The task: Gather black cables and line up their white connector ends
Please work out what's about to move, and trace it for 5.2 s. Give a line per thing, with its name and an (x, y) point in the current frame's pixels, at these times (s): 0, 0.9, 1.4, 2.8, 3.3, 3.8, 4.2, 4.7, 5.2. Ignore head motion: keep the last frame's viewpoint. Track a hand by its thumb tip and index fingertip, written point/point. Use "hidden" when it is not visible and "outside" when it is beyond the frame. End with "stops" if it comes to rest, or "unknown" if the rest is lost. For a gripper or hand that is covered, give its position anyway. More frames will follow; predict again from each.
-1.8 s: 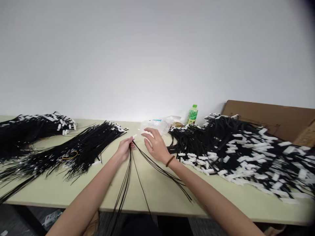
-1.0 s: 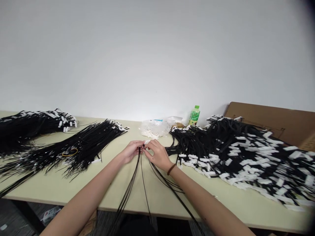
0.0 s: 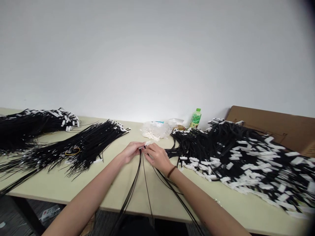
bunch of black cables with white connector: (141, 158) (142, 157) (141, 154) (147, 154) (149, 155) stops
left hand: (146, 143)/(147, 146) (147, 144)/(148, 146) (142, 138)/(143, 140) (146, 138)/(147, 141) (150, 141)/(150, 143) stops
right hand: (145, 153)/(143, 153) (149, 150)/(146, 149) (161, 136)/(157, 134) (154, 142)/(154, 146) (155, 142)/(152, 139) (154, 141)/(155, 143) stops

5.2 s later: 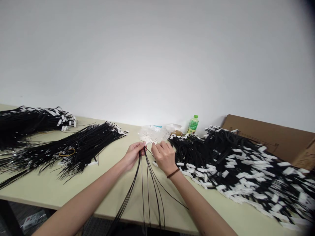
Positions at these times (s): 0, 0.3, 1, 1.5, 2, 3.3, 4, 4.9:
bunch of black cables with white connector: (146, 161) (146, 161) (146, 161) (146, 162) (146, 163) (153, 182) (160, 140) (155, 163)
left hand: (146, 143)/(146, 148) (146, 143)/(146, 148) (146, 143)/(147, 148) (147, 144)/(147, 150) (147, 145)/(147, 151) (154, 157)/(153, 172) (164, 123)/(163, 131) (159, 147)/(159, 153)
right hand: (153, 146)/(153, 146) (153, 146)/(153, 147) (153, 146)/(152, 147) (154, 146)/(151, 147) (154, 148)/(150, 146) (165, 160)/(164, 157) (170, 123)/(169, 124) (158, 155)/(155, 153)

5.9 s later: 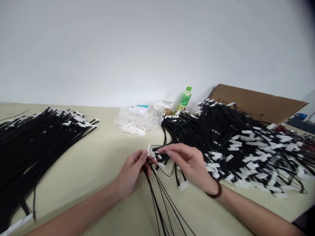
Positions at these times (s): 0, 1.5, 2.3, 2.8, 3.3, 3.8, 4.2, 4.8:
left hand: (149, 151)/(154, 160) (150, 154)/(152, 162) (153, 157)/(153, 167) (150, 153)/(152, 162) (152, 153)/(156, 160) (150, 152)/(152, 161) stops
right hand: (169, 153)/(163, 151) (176, 155)/(178, 163) (160, 155)/(162, 162) (161, 164)/(154, 157) (157, 169)/(151, 170) (165, 163)/(157, 162) (211, 127)/(208, 123) (177, 153)/(173, 152)

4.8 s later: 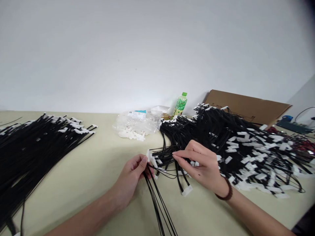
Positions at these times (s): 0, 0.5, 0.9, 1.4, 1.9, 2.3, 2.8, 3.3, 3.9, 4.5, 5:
bunch of black cables with white connector: (149, 183) (149, 183) (148, 183) (149, 190) (150, 192) (150, 192) (151, 193) stops
left hand: (149, 157)/(151, 166) (149, 158)/(151, 167) (149, 157)/(151, 168) (156, 161)/(153, 173) (156, 162)/(153, 175) (158, 164)/(154, 177) (158, 165)/(155, 178) (160, 167)/(155, 179) (158, 165)/(155, 176) (158, 165)/(154, 178) (160, 167)/(155, 178)
right hand: (178, 157)/(174, 155) (177, 159)/(172, 157) (176, 155)/(173, 154) (171, 165)/(170, 167) (167, 166)/(168, 173) (169, 169)/(173, 177) (167, 169)/(170, 175) (171, 172)/(174, 180) (171, 173)/(177, 182) (171, 172)/(177, 181) (170, 176)/(173, 183)

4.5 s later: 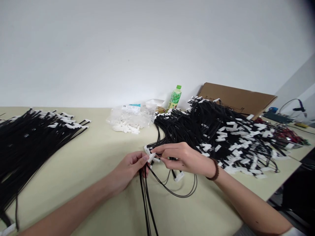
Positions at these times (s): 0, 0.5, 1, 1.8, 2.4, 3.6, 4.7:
left hand: (152, 155)/(148, 167) (153, 156)/(149, 167) (153, 156)/(149, 168) (153, 157)/(150, 167) (153, 156)/(151, 167) (146, 150)/(148, 158) (144, 149)/(145, 157)
right hand: (164, 161)/(169, 168) (162, 164)/(166, 170) (162, 163)/(163, 169) (167, 164)/(171, 172) (166, 163)/(171, 172) (153, 172)/(147, 170) (185, 130)/(181, 127)

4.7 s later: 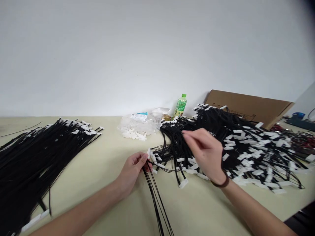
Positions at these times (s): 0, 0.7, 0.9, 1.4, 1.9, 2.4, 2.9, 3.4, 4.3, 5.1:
bunch of black cables with white connector: (149, 180) (149, 179) (149, 180) (149, 180) (148, 181) (148, 181) (148, 180) (148, 180) (152, 186) (151, 182)
left hand: (150, 154)/(151, 161) (149, 154)/(150, 161) (149, 154)/(150, 161) (150, 154)/(150, 161) (151, 155)/(151, 161) (150, 155)/(150, 161) (150, 154)/(150, 161) (150, 155)/(151, 162) (158, 163)/(156, 171) (150, 154)/(151, 161)
right hand: (186, 138)/(183, 135) (172, 156)/(173, 162) (171, 155)/(174, 163) (172, 156)/(174, 163) (172, 156)/(173, 163) (172, 157)/(172, 163) (169, 160)/(170, 165) (171, 155)/(171, 159) (163, 162)/(164, 168) (158, 174)/(149, 172)

